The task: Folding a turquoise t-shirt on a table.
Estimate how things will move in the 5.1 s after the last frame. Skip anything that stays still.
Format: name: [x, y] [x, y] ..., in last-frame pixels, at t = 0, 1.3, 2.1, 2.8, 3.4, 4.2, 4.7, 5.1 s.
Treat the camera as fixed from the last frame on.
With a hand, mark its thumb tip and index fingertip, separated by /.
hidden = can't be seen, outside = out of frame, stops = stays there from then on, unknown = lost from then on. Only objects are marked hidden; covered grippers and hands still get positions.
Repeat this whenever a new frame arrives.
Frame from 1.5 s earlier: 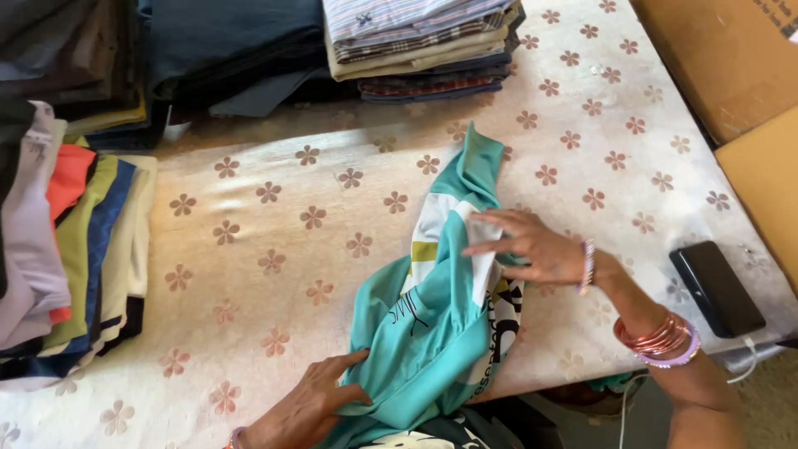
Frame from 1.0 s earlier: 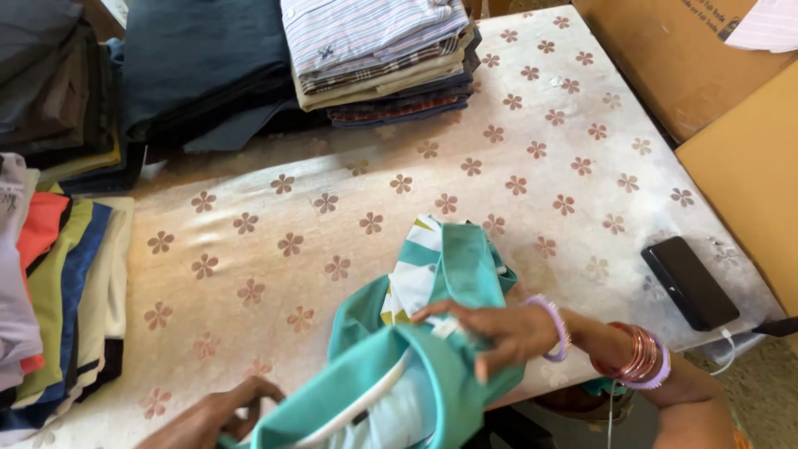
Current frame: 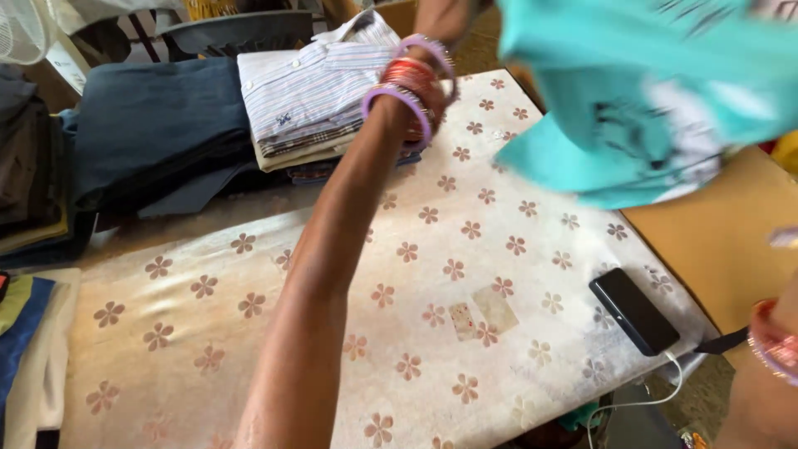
turquoise printed t-shirt: [630, 100] [349, 264] [345, 269] [350, 286] [355, 305] [343, 295] [324, 308] [323, 303]
left hand: [467, 42]/[473, 26] [296, 312]/[303, 278] [242, 418]/[212, 379] outside outside [142, 347]/[114, 352] [129, 381]/[52, 374] outside
right hand: [749, 223]/[730, 179] [450, 263]/[418, 253] [496, 217]/[483, 212] [572, 342]/[553, 324] [607, 367]/[590, 355] [479, 303]/[464, 273] [460, 314]/[446, 271] [427, 334]/[412, 294]

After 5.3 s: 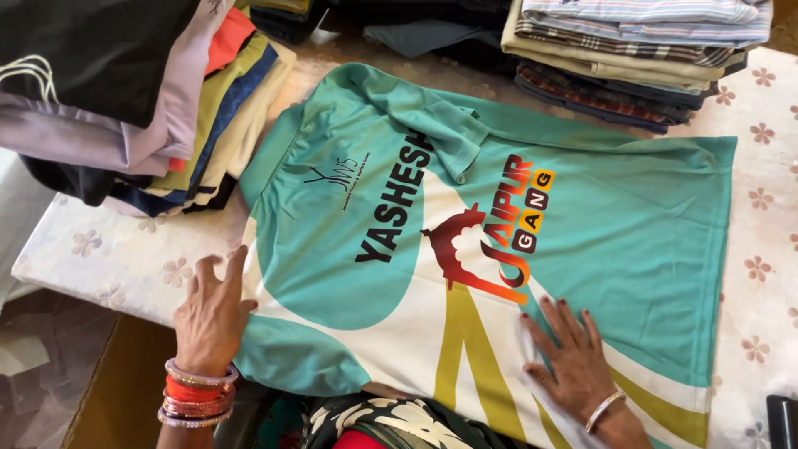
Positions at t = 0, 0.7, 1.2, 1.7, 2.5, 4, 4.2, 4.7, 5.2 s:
turquoise printed t-shirt: [474, 249] [470, 251] [458, 251] [456, 252] [455, 255] [461, 261] stops
left hand: [258, 302]/[241, 245] [323, 322]/[326, 267] [443, 165]/[464, 120] [457, 62]/outside [410, 97]/[387, 76] [399, 97]/[368, 93] [385, 103]/[362, 71] [357, 96]/[338, 73] [462, 186]/[471, 147]
right hand: [522, 365]/[526, 315] [634, 336]/[666, 299] [528, 240]/[532, 203] [528, 238]/[531, 202] [672, 192]/[699, 172] [654, 156]/[658, 172] [616, 173]/[629, 166] [621, 169]/[642, 148] [622, 167]/[642, 144]

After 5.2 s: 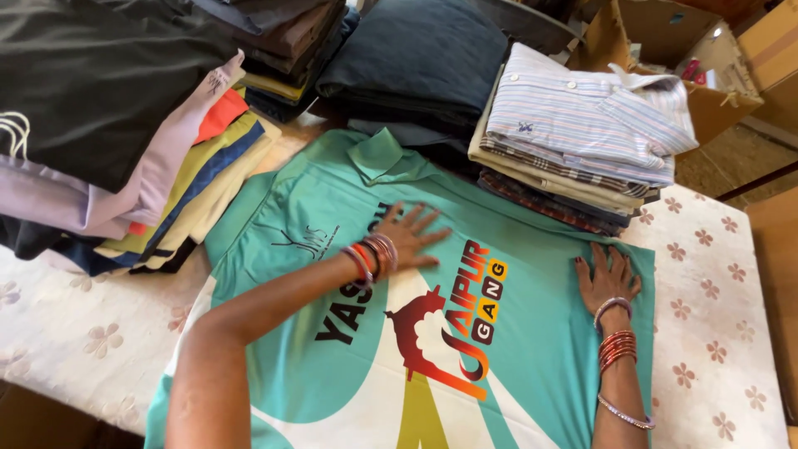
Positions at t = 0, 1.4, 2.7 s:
left hand: [438, 263]/[449, 228] [351, 163]/[349, 145] [442, 292]/[454, 253]
right hand: [578, 262]/[594, 243] [458, 275]/[473, 241] [456, 301]/[478, 264]

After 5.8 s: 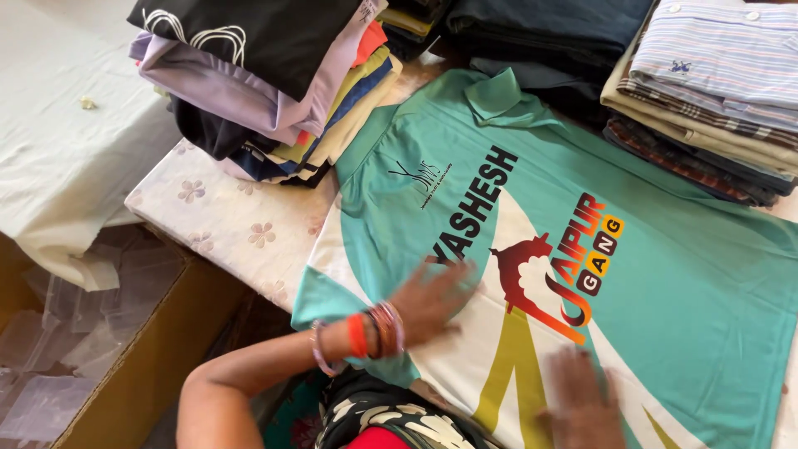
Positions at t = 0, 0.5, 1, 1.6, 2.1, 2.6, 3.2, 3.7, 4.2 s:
left hand: [454, 326]/[472, 279] [347, 239]/[336, 199] [410, 263]/[414, 218] [395, 246]/[400, 205] [407, 241]/[412, 209] [500, 260]/[514, 217] [466, 137]/[449, 106] [463, 138]/[451, 108] [333, 217]/[319, 182]

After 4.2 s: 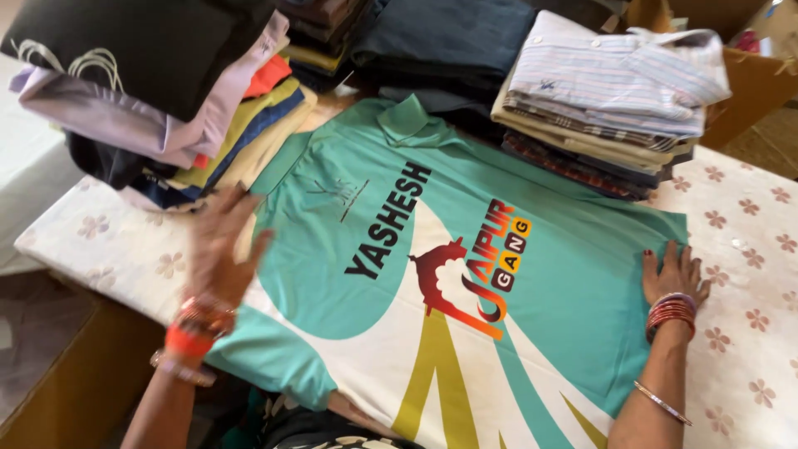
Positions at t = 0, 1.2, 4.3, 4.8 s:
turquoise printed t-shirt: [449, 277] [452, 281] [493, 243] [494, 229]
left hand: [276, 234]/[258, 202] [280, 418]/[284, 396] [358, 189]/[343, 176] [363, 156]/[360, 130]
right hand: [647, 253]/[674, 240] [653, 250]/[677, 236] [694, 314]/[709, 306] [692, 301]/[711, 296]

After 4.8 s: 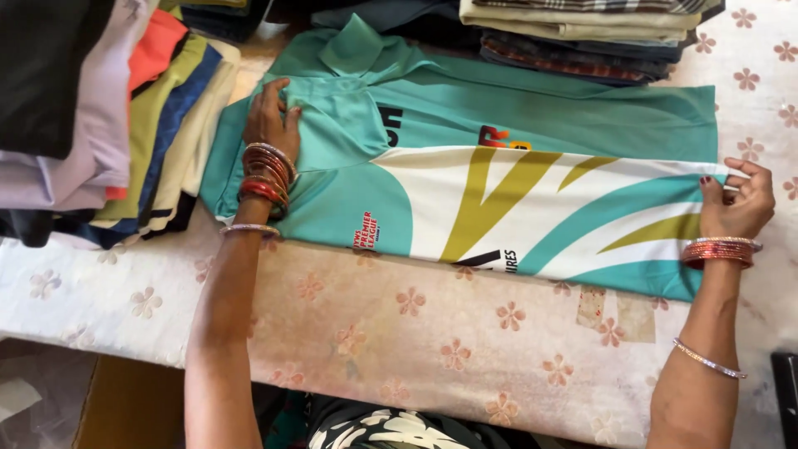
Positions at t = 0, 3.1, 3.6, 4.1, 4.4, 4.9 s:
turquoise printed t-shirt: [468, 162] [471, 153] [471, 153] [480, 149] [474, 154] [469, 157]
left hand: [298, 110]/[284, 79] [278, 204]/[263, 169] [239, 182]/[226, 167] [267, 196]/[235, 161] [266, 206]/[245, 178] [257, 213]/[244, 186]

